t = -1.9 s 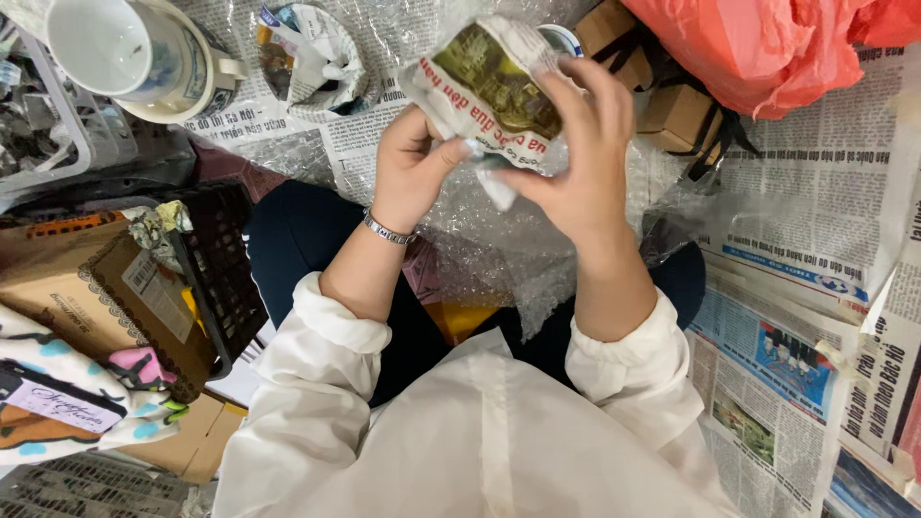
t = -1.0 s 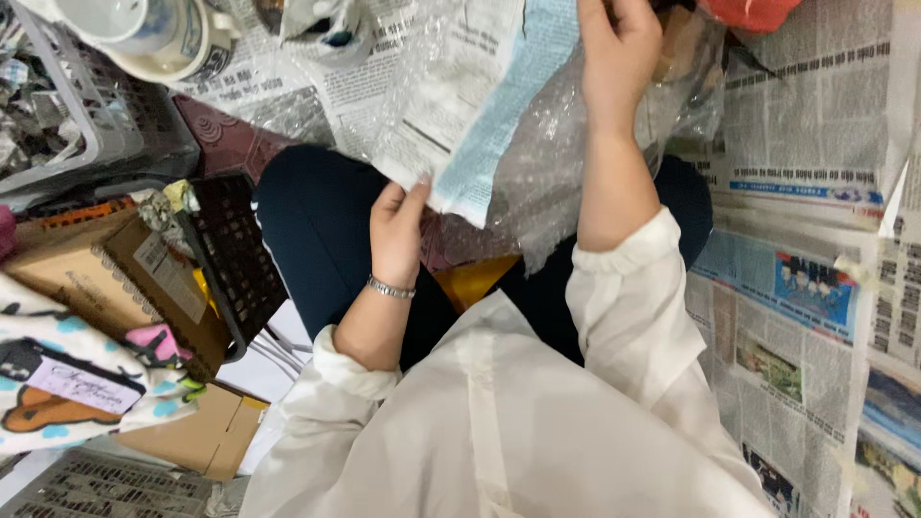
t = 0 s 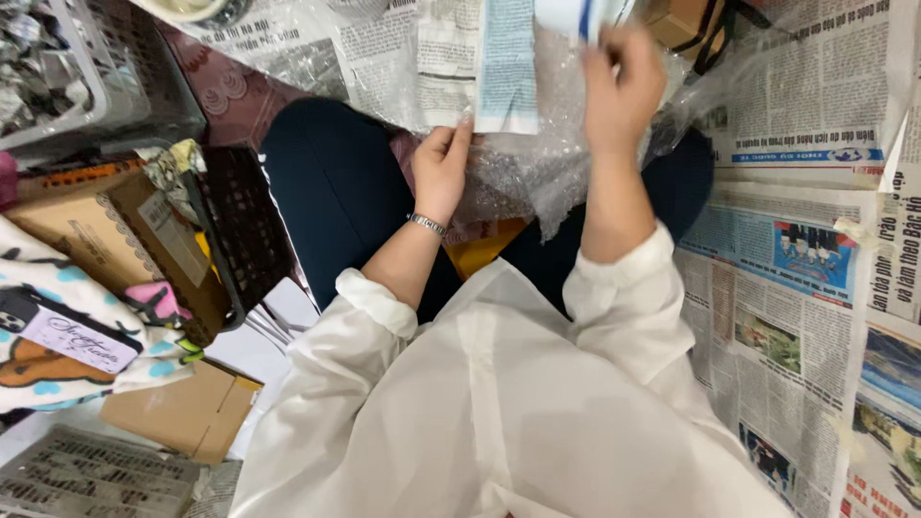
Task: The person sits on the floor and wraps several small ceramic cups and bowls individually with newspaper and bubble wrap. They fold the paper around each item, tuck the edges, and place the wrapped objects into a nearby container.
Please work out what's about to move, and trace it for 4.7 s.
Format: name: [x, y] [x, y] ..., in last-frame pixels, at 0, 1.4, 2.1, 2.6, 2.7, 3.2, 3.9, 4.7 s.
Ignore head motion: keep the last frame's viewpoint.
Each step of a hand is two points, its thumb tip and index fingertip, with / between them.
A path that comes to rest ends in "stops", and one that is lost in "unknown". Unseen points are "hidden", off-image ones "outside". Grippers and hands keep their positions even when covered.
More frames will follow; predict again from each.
newspaper sheet with olive photo and blue column: [475, 65] [461, 84] [459, 81] [468, 71] [463, 73] [470, 74] [474, 78] [495, 129]
white cup with blue stripes: [578, 17] [500, 87] [504, 87] [503, 88] [497, 84] [488, 85] [492, 98] [495, 107]
left hand: [468, 127]/[474, 145] [475, 132]/[479, 144] [487, 135]/[468, 109] [491, 136]/[466, 121] [491, 138]/[466, 119] [501, 145]/[445, 73] [493, 133]/[471, 91] [490, 125]/[480, 107]
right hand: [582, 57]/[593, 50] [506, 131]/[505, 119] [508, 131]/[511, 104] [506, 131]/[513, 102] [507, 127]/[514, 103] [508, 124]/[504, 107] [514, 121]/[515, 105] [505, 168]/[507, 101]

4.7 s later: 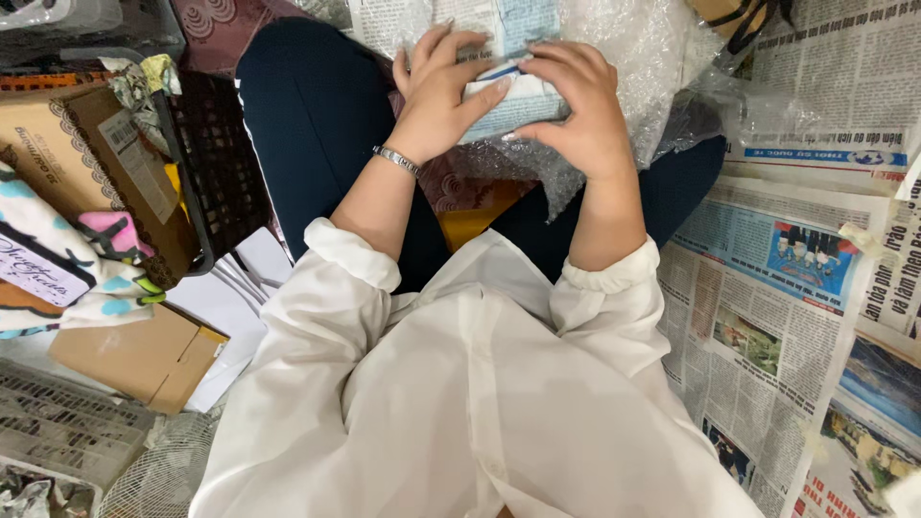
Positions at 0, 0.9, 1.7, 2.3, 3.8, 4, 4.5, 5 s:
newspaper sheet with olive photo and blue column: [507, 94] [516, 73] [472, 21] outside [509, 73] [515, 67] [510, 88] [505, 112]
white cup with blue stripes: [504, 72] hidden hidden hidden [514, 57] [522, 55] hidden hidden
left hand: [501, 88]/[493, 66] [510, 122]/[509, 42] [463, 41]/outside [409, 19]/outside [523, 134]/[494, 15] [521, 130]/[511, 38] [518, 137]/[519, 65] [504, 156]/[521, 93]
right hand: [511, 138]/[524, 62] [516, 75]/[531, 37] [469, 111]/[470, 12] [440, 30]/outside [551, 83]/[534, 40] [560, 80]/[538, 42] [570, 63]/[546, 33] [558, 96]/[526, 62]

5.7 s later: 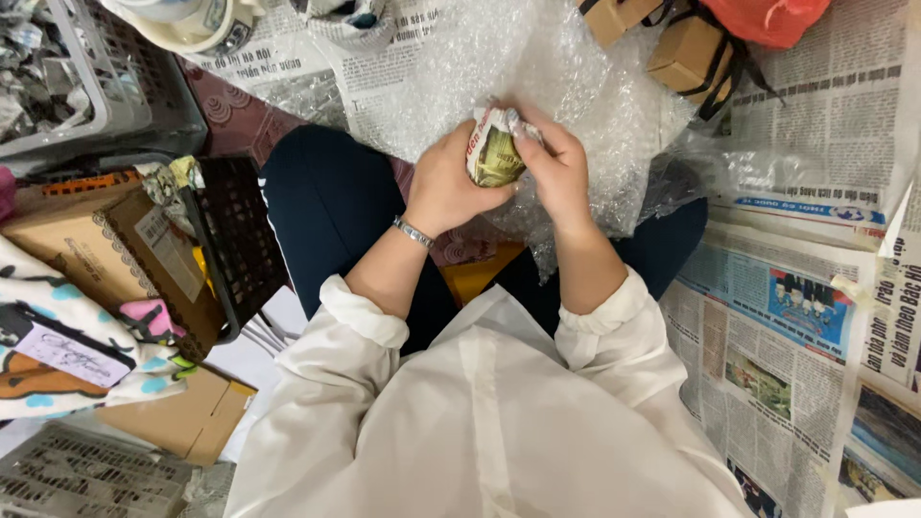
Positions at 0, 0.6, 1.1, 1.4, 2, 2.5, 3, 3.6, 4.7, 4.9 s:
newspaper sheet with olive photo and blue column: [497, 147] [492, 160] [494, 146] [502, 143] [521, 139] [499, 143] stops
white cup with blue stripes: hidden hidden hidden hidden [512, 146] [494, 142] [499, 144] hidden hidden hidden
left hand: [513, 187]/[485, 121] [502, 198]/[485, 145] [480, 168]/[488, 101] [490, 175]/[493, 104] [541, 201]/[466, 91] [522, 175]/[481, 101] [521, 176]/[489, 107] [519, 189]/[506, 109] [490, 164]/[491, 139] [489, 165]/[492, 142]
right hand: [520, 136]/[520, 99] [491, 176]/[478, 114] [504, 122]/[501, 75] [529, 107]/[499, 89] [568, 94]/[542, 88] [529, 97]/[536, 53] [578, 152]/[573, 122] [528, 146]/[539, 89] [499, 197]/[516, 155] [514, 211]/[518, 177]

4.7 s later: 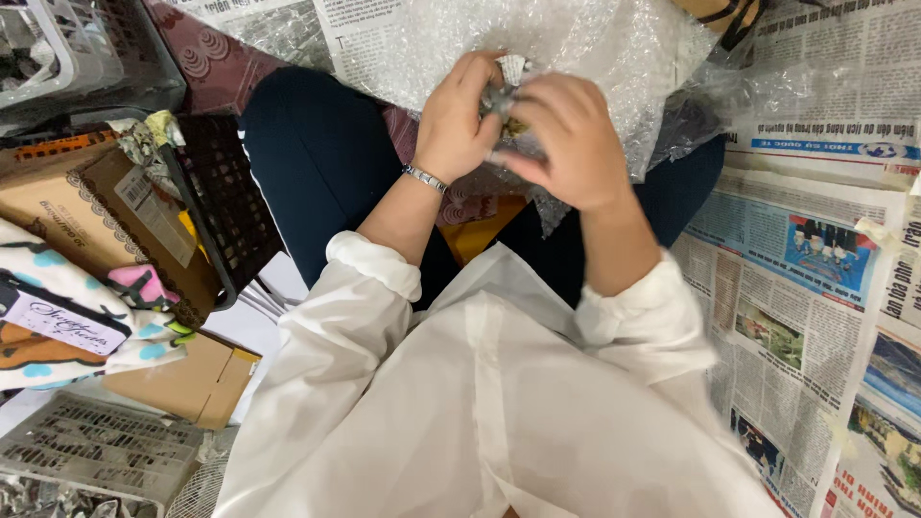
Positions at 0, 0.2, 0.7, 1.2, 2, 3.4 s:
newspaper sheet with olive photo and blue column: [504, 98] [505, 95] [502, 86] [512, 84] [492, 104] [494, 126]
left hand: [491, 113]/[492, 84] [491, 114]/[493, 88] [490, 88]/[503, 44] [497, 81]/[524, 58] [484, 77]/[521, 59] [462, 66]/[484, 23]
right hand: [503, 148]/[520, 100] [518, 164]/[522, 125] [495, 153]/[516, 133] [493, 143]/[509, 130] [493, 152]/[509, 129] [480, 162]/[478, 66]

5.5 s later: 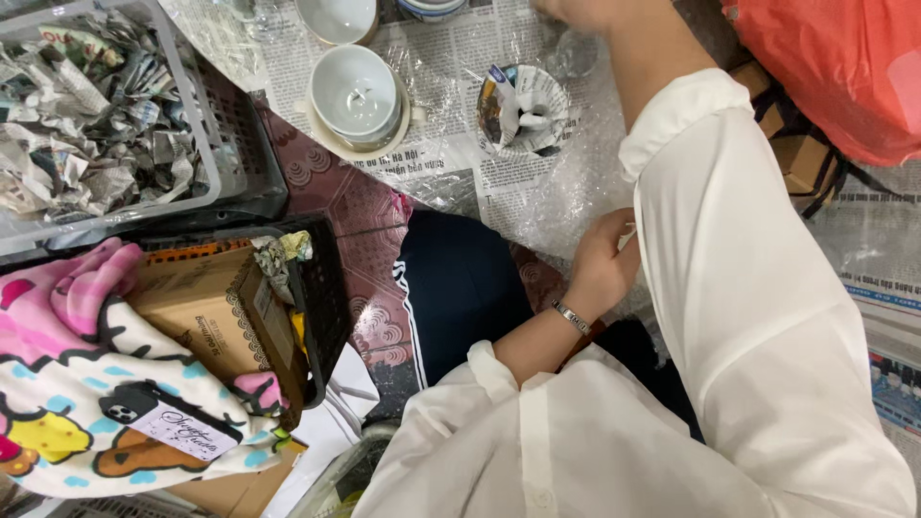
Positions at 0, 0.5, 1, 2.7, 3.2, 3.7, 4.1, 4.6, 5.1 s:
crumpled green-printed newspaper scrap: hidden hidden hidden hidden hidden hidden [670, 255] [702, 204] [648, 164]
small clear glass: hidden hidden hidden hidden hidden hidden [728, 254] [775, 222] [716, 177]
left hand: [642, 234]/[643, 213] [658, 246]/[651, 233] [659, 314]/[647, 292] [459, 202]/[460, 193] unknown

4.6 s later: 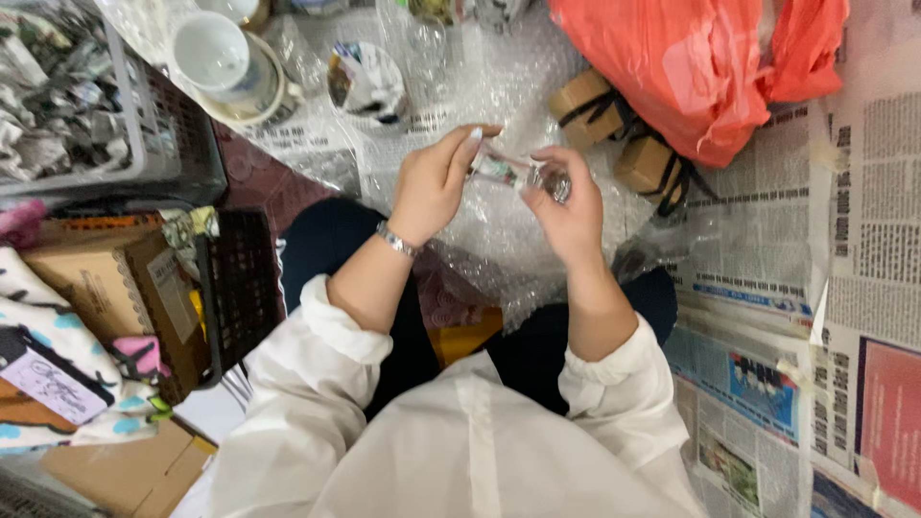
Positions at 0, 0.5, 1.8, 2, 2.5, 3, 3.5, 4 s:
crumpled green-printed newspaper scrap: [492, 167] [449, 133] [481, 207] [496, 209] [473, 175] [494, 183] [513, 171] [487, 180]
small clear glass: [545, 180] [515, 150] [507, 145] stops
left hand: [466, 142]/[483, 135] [429, 133]/[447, 128] [470, 225]/[463, 226] [493, 207]/[476, 208] [466, 147]/[455, 160] [484, 163]/[471, 170] [500, 176]/[484, 181] [482, 165]/[472, 185]
right hand: [526, 193]/[542, 165] [491, 183]/[515, 149] [484, 209]/[483, 171] [496, 192]/[500, 157] [489, 223]/[492, 202] [487, 224]/[499, 180] [541, 173]/[551, 157] [492, 218]/[496, 179]

